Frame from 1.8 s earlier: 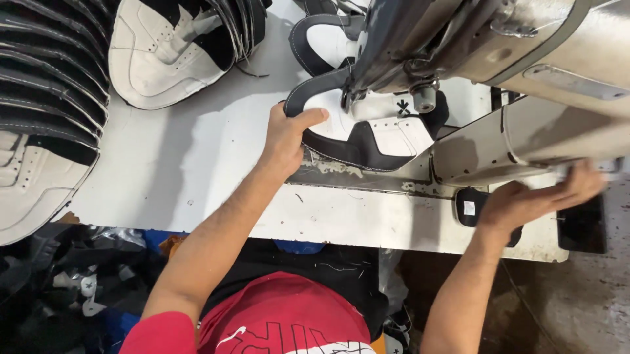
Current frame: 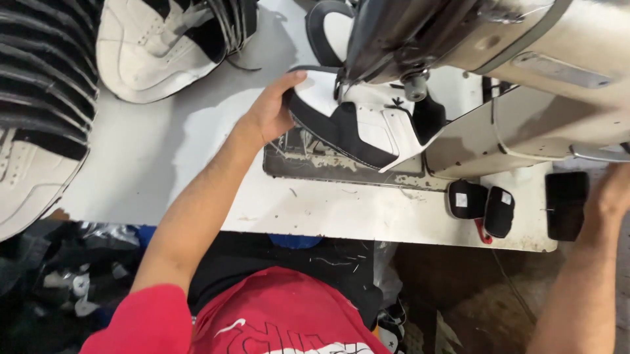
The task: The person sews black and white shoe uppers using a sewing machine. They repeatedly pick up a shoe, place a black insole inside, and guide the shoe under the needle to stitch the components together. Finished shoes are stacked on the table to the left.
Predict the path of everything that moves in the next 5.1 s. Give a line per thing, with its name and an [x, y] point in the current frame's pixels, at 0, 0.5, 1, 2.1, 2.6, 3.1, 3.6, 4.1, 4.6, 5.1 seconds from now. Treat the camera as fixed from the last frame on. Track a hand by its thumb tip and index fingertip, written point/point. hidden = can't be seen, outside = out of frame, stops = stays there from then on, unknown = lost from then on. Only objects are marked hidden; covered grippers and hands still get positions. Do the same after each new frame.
black and white shoe upper: [359, 120] [339, 64] [332, 65] stops
black and white shoe upper: [157, 44] [157, 44] [182, 71] [248, 142] [230, 149] [234, 143] [238, 149] [279, 168] [306, 178] [329, 130]
black padded insert with label: [499, 211] [499, 211] [499, 211] [373, 163] [241, 145] [242, 144] [243, 150] [302, 182] [324, 188] [351, 141]
left hand: [300, 80]/[316, 84] [305, 65]/[302, 46] [222, 139]/[206, 89] [274, 223]/[273, 188] [273, 220]/[271, 187] [269, 221]/[263, 178] [258, 211]/[257, 180] [246, 199]/[248, 177] [270, 201]/[275, 185] [294, 173]/[301, 157]

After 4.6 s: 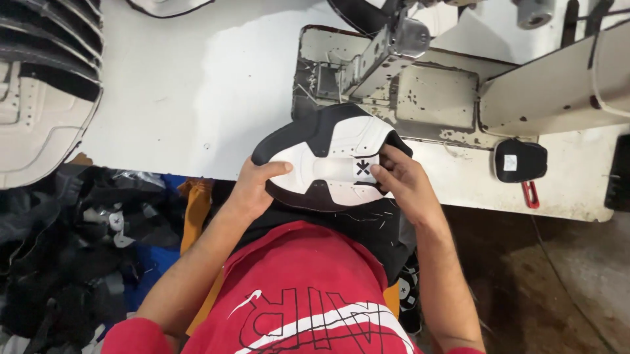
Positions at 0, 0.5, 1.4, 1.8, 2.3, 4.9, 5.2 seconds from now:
black and white shoe upper: [332, 160] [368, 126] [400, 40] [396, 58] [400, 49] outside outside
black and white shoe upper: [169, 6] [169, 6] [169, 6] [169, 6] [169, 6] outside [253, 40]
black padded insert with label: [352, 168] [397, 145] [442, 20] [411, 30] [437, 26] hidden hidden
left hand: [286, 167]/[292, 147] [314, 139]/[323, 118] [363, 26]/[364, 4] [356, 31]/[362, 13] [354, 29]/[359, 19] [261, 32]/outside [301, 127]/[290, 74]
right hand: [372, 168]/[370, 149] [421, 172]/[456, 121] [478, 0]/outside [414, 16]/[406, 6] [616, 107]/outside unknown

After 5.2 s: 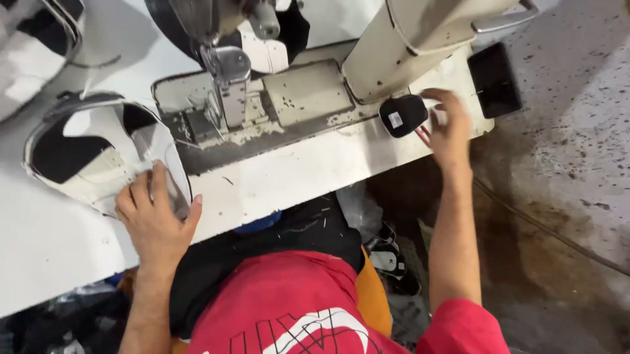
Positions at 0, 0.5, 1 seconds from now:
black and white shoe upper: [110, 157] [125, 181] [132, 186]
black padded insert with label: [403, 115] [380, 118] [373, 115]
left hand: [203, 202]/[164, 166] [209, 227]/[179, 194] [216, 231]/[193, 204]
right hand: [439, 120]/[433, 94] [398, 129]/[401, 97] [397, 127]/[408, 85]

